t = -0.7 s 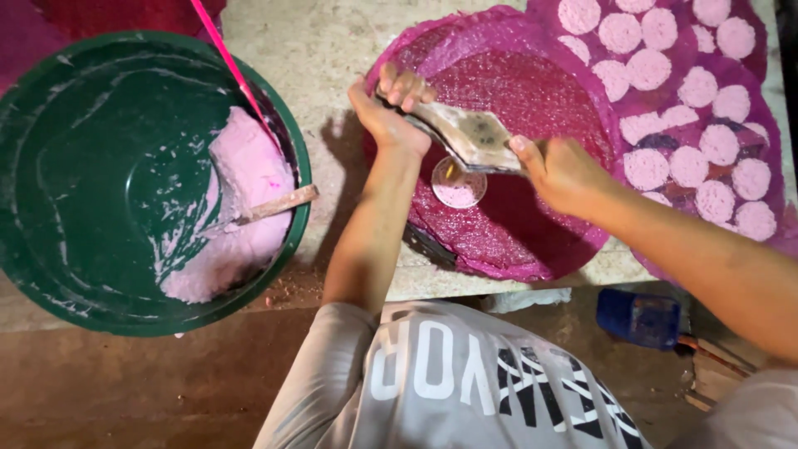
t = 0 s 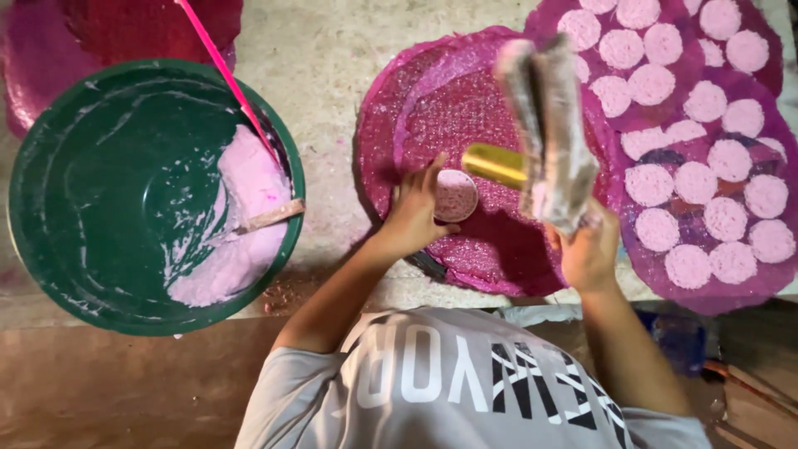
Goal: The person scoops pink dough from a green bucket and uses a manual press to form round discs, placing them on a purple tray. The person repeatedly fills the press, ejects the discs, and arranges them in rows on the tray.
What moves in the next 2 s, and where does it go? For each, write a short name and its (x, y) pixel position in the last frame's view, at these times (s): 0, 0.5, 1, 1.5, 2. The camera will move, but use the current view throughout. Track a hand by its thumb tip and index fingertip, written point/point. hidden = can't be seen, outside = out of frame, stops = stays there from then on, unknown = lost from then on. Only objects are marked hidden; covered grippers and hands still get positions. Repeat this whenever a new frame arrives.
wooden hand press with brass cylinder: (546, 150) (648, 185) (497, 357) outside (108, 300)
white ring mold: (453, 196) (469, 135) (471, 142) stops
left hand: (455, 233)/(438, 157) (483, 174)/(458, 90) (477, 366)/(485, 341) (231, 428)/(238, 415) (118, 346)/(124, 321)
right hand: (597, 223)/(546, 216) (664, 255)/(608, 234) (566, 379)/(558, 301) outside/(363, 432) (147, 252)/(64, 215)

